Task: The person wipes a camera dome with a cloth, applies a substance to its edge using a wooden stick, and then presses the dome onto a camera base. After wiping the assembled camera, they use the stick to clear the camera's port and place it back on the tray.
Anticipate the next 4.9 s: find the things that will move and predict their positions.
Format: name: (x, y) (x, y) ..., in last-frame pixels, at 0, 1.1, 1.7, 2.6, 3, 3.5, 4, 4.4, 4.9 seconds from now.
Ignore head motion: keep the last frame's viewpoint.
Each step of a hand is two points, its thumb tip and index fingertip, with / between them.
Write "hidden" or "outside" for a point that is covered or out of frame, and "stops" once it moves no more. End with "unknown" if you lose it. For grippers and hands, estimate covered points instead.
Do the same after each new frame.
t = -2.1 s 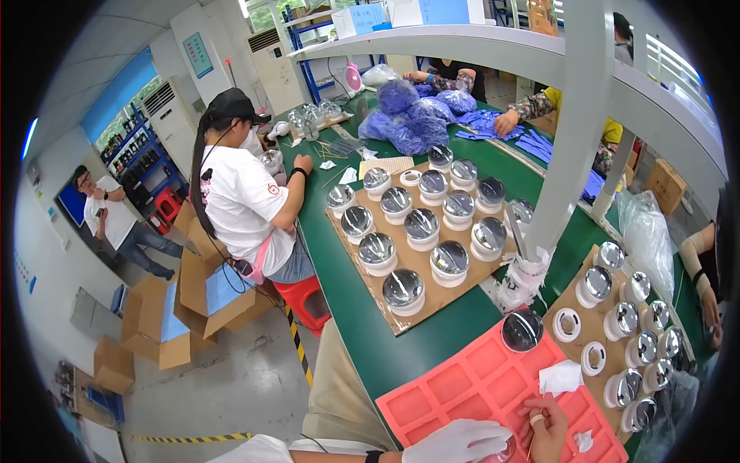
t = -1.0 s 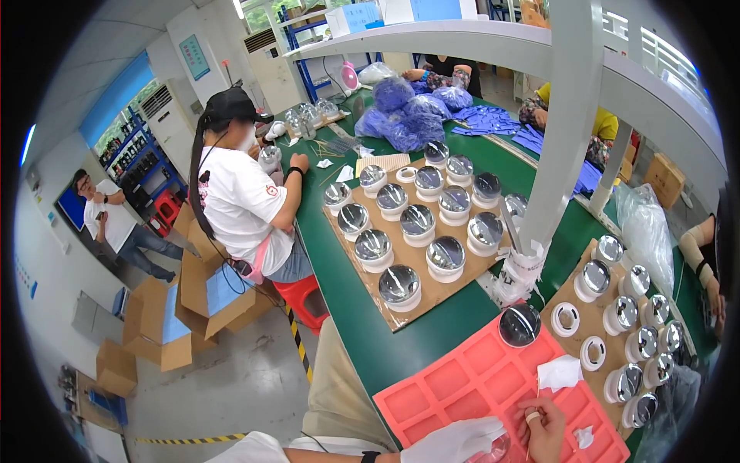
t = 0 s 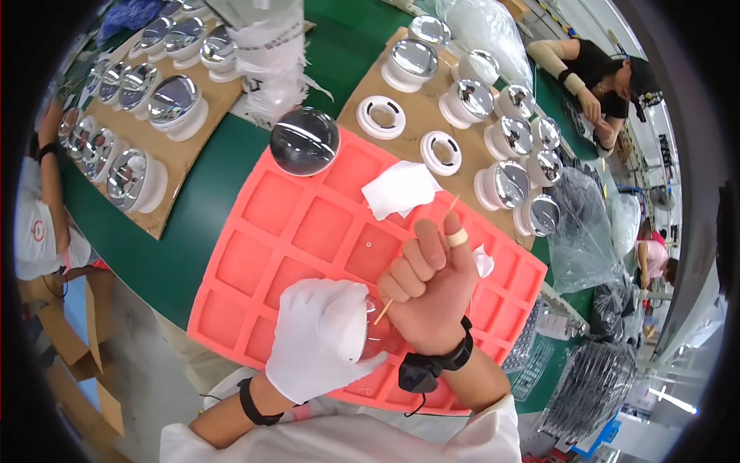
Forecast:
white camera with clear dome: (361, 325) (350, 342) (342, 344) (346, 348) (352, 341) (348, 352) (352, 346) (352, 335) (349, 344)
wooden stick: (417, 259) (412, 266) (391, 267) (396, 277) (406, 266) (407, 286) (408, 278) (415, 266) (399, 269)
left hand: (378, 354)/(364, 294) (365, 354)/(363, 315) (372, 359)/(363, 313) (371, 353)/(361, 301) (370, 354)/(359, 305) (373, 354)/(360, 316) (376, 351)/(362, 309) stops
right hand: (454, 214)/(442, 264) (455, 229)/(425, 278) (412, 232)/(398, 305) (422, 244)/(404, 312) (440, 229)/(419, 283) (432, 247)/(411, 325) (441, 245)/(411, 316) (460, 233)/(426, 291) (426, 231)/(408, 307)

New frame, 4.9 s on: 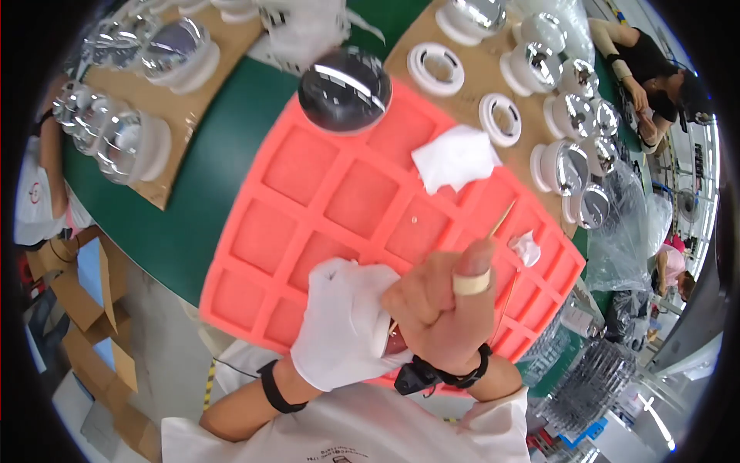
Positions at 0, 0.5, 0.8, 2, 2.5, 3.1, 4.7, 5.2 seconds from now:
white camera with clear dome: (380, 328) (384, 307) (388, 313) (379, 319) (380, 323) (380, 335) (394, 310) (386, 310)
wooden stick: (458, 269) (458, 248) (456, 240) (454, 245) (453, 245) (458, 252) (536, 243) (503, 268)
small white cloth: (525, 249) (525, 249) (525, 249) (525, 249) (525, 249) (525, 249) (522, 245) (409, 300)
left hand: (407, 340)/(399, 293) (411, 329)/(399, 284) (400, 326)/(399, 283) (398, 334)/(399, 285) (400, 331)/(389, 298) (388, 341)/(395, 289) (402, 336)/(404, 276) (393, 328)/(392, 285)
right hand: (499, 232)/(459, 310) (497, 206)/(467, 269) (503, 197)/(474, 254) (488, 206)/(465, 266) (495, 208)/(468, 260) (494, 213)/(462, 284) (532, 257)/(541, 239) (415, 319)/(417, 312)

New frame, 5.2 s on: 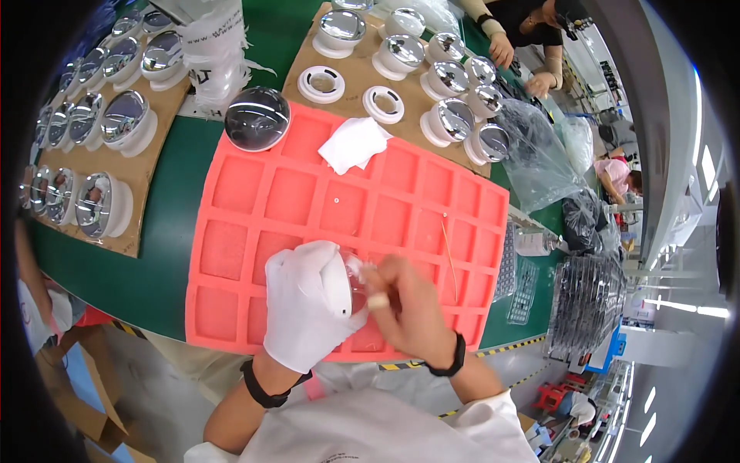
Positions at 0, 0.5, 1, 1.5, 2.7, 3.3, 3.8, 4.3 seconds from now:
white camera with clear dome: (342, 285) (347, 289) (351, 289) (351, 284) (360, 273) (356, 282) stops
wooden stick: (429, 217) (403, 249) (370, 277) (354, 273) (355, 254) (369, 257) (382, 260) (384, 268)
small white cloth: (358, 271) (386, 260) (391, 255) stops
left hand: (357, 302)/(336, 257) (359, 307)/(337, 254) (365, 302)/(348, 282) (365, 292)/(356, 279) (366, 285)/(351, 276) (372, 286)/(355, 270) (377, 296)/(352, 256) (375, 295)/(349, 258)
right hand: (368, 281)/(367, 275) (406, 264)/(401, 249) (375, 283)/(363, 268) (377, 279)/(375, 250) (378, 263)/(377, 244) (369, 263)/(383, 256) (390, 273)/(375, 274) (397, 277)/(405, 270)

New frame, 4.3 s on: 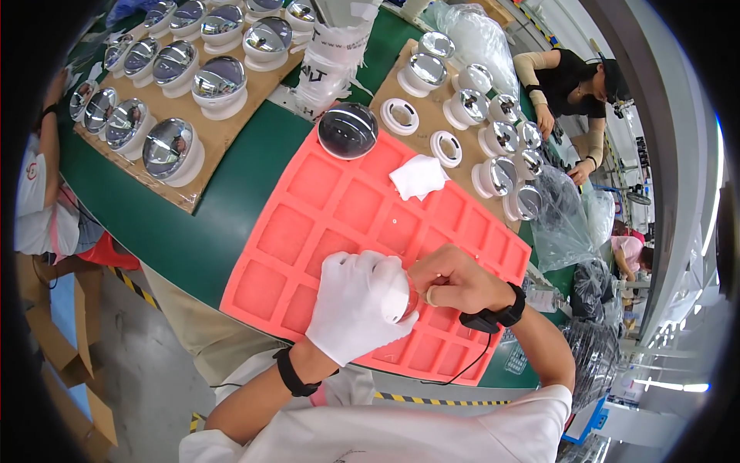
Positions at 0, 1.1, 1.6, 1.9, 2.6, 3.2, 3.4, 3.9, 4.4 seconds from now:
white camera with clear dome: (397, 297) (400, 300) (418, 298) (393, 294) (386, 292) (366, 294) (364, 297) (357, 291) (352, 295)
wooden stick: (423, 287) (427, 302) (431, 294) (405, 285) (439, 258) (461, 240) stops
left hand: (408, 310)/(397, 272) (411, 315)/(405, 272) (416, 307)/(415, 288) (392, 291)/(397, 282) (374, 299)/(376, 293) (353, 275)/(348, 284) (342, 273)/(343, 290) (328, 264)/(326, 285) (319, 270)/(316, 292)
right hand: (434, 297)/(441, 292) (447, 317)/(452, 316) (445, 301)/(448, 300) (420, 293)/(421, 278) (432, 291)/(442, 250) (354, 334)/(370, 258) (357, 332)/(361, 260) (361, 321)/(350, 256) (361, 324)/(347, 259)

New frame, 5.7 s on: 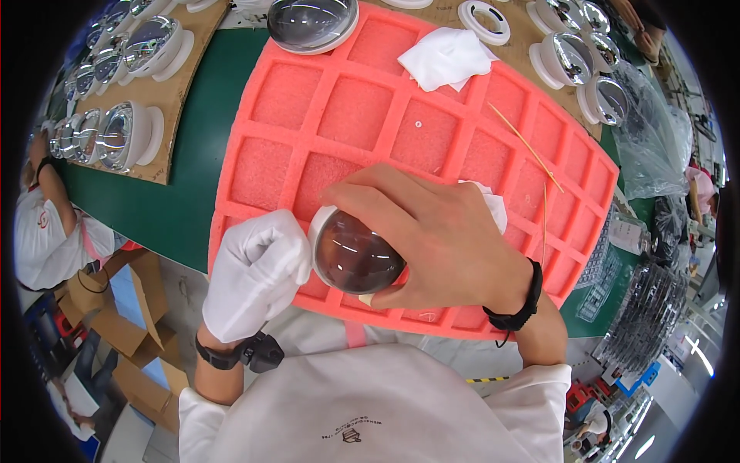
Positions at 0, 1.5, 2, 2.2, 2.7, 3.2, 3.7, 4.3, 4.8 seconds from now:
white camera with clear dome: (356, 249) (357, 252) (356, 257) (356, 256) (369, 237) (396, 233) (409, 226) stops
left hand: (293, 236)/(290, 271) (291, 287)/(274, 319) (291, 323)/(287, 339) (292, 325)/(290, 338) (235, 338)/(249, 351) (212, 266)/(275, 255) (280, 297)/(328, 296) (405, 318)/(418, 341) (445, 387)/(444, 374)
right hand: (381, 279)/(337, 201) (376, 278)/(335, 205) (377, 280)/(335, 213) (376, 281)/(334, 211) (383, 285)/(351, 189) (407, 285)/(385, 186) (317, 345)/(305, 331) (424, 352)/(434, 352) (530, 258)/(537, 248)

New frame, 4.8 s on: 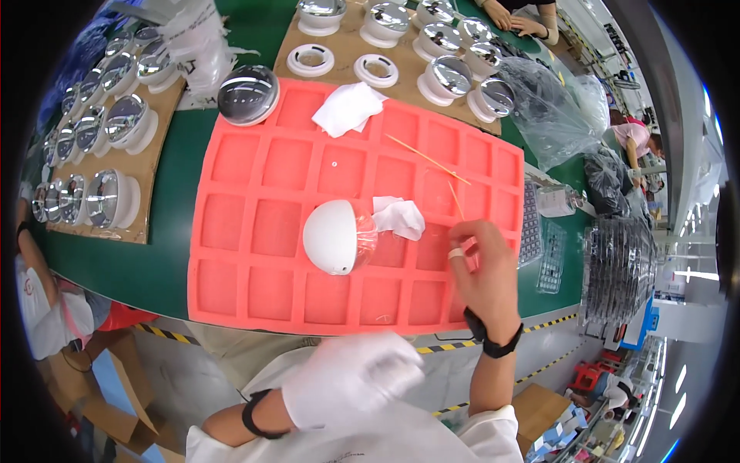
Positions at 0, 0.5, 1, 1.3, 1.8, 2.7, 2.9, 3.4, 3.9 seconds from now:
white camera with clear dome: (339, 236) (339, 236) (344, 239) (344, 248) (348, 249) (345, 263) (339, 265) (337, 275) (340, 259)
wooden stick: (429, 160) (424, 156) (406, 175) (395, 188) (392, 182) (387, 168) (391, 170) (367, 150) (427, 145)
left hand: (413, 366)/(413, 363) outside/(420, 452) (368, 281)/(340, 192) (370, 282)/(341, 211) (364, 282)/(345, 216) (358, 278)/(336, 218) (349, 277)/(334, 221) (352, 291)/(334, 230) (355, 289)/(339, 231)
right hand: (458, 247)/(461, 235) (446, 170)/(438, 152) (409, 156)/(410, 143) (405, 166)/(411, 156) (441, 141)/(429, 144) (420, 120)/(406, 153) (427, 122)/(409, 157) (390, 128)/(363, 144) (413, 155)/(378, 172)

